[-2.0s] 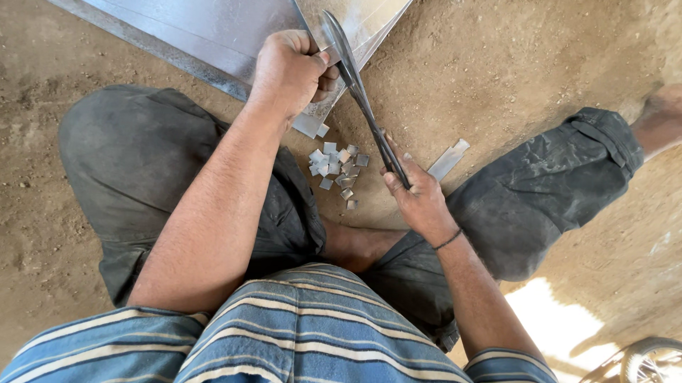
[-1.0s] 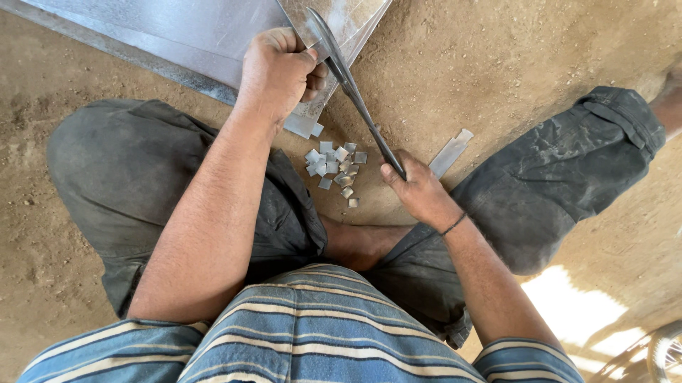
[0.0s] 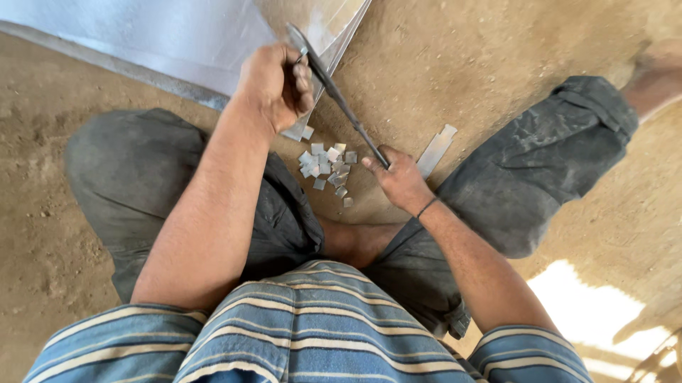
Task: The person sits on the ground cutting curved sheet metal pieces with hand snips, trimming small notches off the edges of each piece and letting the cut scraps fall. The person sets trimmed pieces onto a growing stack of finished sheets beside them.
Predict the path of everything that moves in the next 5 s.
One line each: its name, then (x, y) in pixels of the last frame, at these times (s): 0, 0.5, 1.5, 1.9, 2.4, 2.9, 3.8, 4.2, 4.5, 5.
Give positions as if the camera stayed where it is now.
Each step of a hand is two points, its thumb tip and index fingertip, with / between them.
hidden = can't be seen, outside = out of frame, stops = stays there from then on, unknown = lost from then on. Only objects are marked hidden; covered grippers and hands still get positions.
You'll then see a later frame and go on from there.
metal hand snips: (337, 97) (325, 126) (421, 158) (425, 156) (415, 152) (426, 155) (357, 132) (358, 129) stops
fan-shaped sheet metal piece: (307, 15) outside outside outside outside outside outside outside (245, 2) (251, 15)
left hand: (293, 52)/(300, 59) (318, 32)/(321, 54) outside/(310, 66) outside (242, 0)/outside (392, 49)/(400, 56) (324, 65)/(326, 63) stops
right hand: (365, 160)/(377, 165) (344, 197)/(349, 188) (396, 200)/(387, 189) (396, 196)/(393, 179) (395, 195)/(391, 188) (398, 216)/(407, 187) (350, 205)/(354, 186) (347, 202)/(357, 173) (347, 201)/(356, 177) (344, 199)/(344, 194)

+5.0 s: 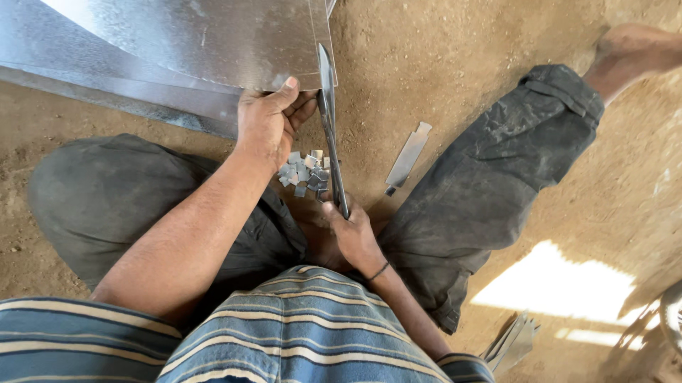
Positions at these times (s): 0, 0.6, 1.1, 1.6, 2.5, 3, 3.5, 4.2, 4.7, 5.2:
metal hand snips: (331, 133) (325, 131) (330, 142) (319, 159) (264, 107) (265, 109) (263, 105) (252, 100) (270, 151) (395, 169)
fan-shaped sheet metal piece: (213, 32) (225, 42) (209, 35) outside (234, 28) (238, 33) (233, 32) (235, 27) outside outside
left hand: (293, 79)/(292, 75) (293, 83)/(288, 78) (294, 77)/(292, 83) (183, 31)/(189, 33) (215, 59)/(222, 64) (211, 59)/(218, 64) (209, 55)/(220, 63) (202, 47)/(205, 61) (222, 69)/(224, 87) (323, 151)/(336, 117)
right hand: (328, 206)/(328, 200) (314, 208)/(329, 214) (333, 224)/(335, 210) (346, 227)/(347, 203) (297, 179)/(296, 145) (295, 179)/(298, 143) (291, 174)/(301, 172) (284, 172)/(297, 174) (302, 218)/(307, 212) (381, 211)/(377, 189)

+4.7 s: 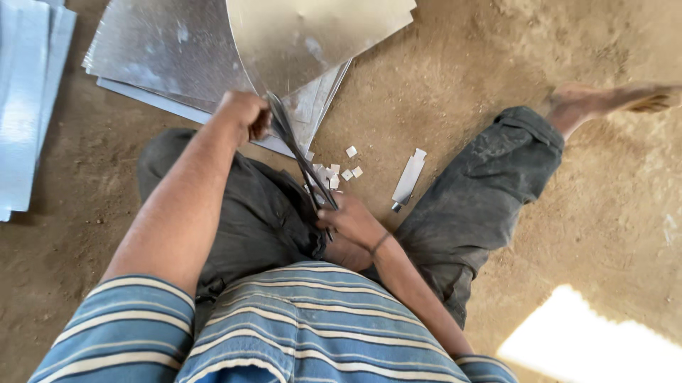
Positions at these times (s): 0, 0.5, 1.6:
metal hand snips: (302, 157) (398, 181) (392, 169)
fan-shaped sheet metal piece: (304, 30) (317, 24) outside
left hand: (277, 100)/(276, 110) (341, 160)/(351, 135) (99, 92)/(123, 95)
right hand: (323, 213)/(326, 212) (388, 216)/(385, 202) (380, 200)/(376, 198)

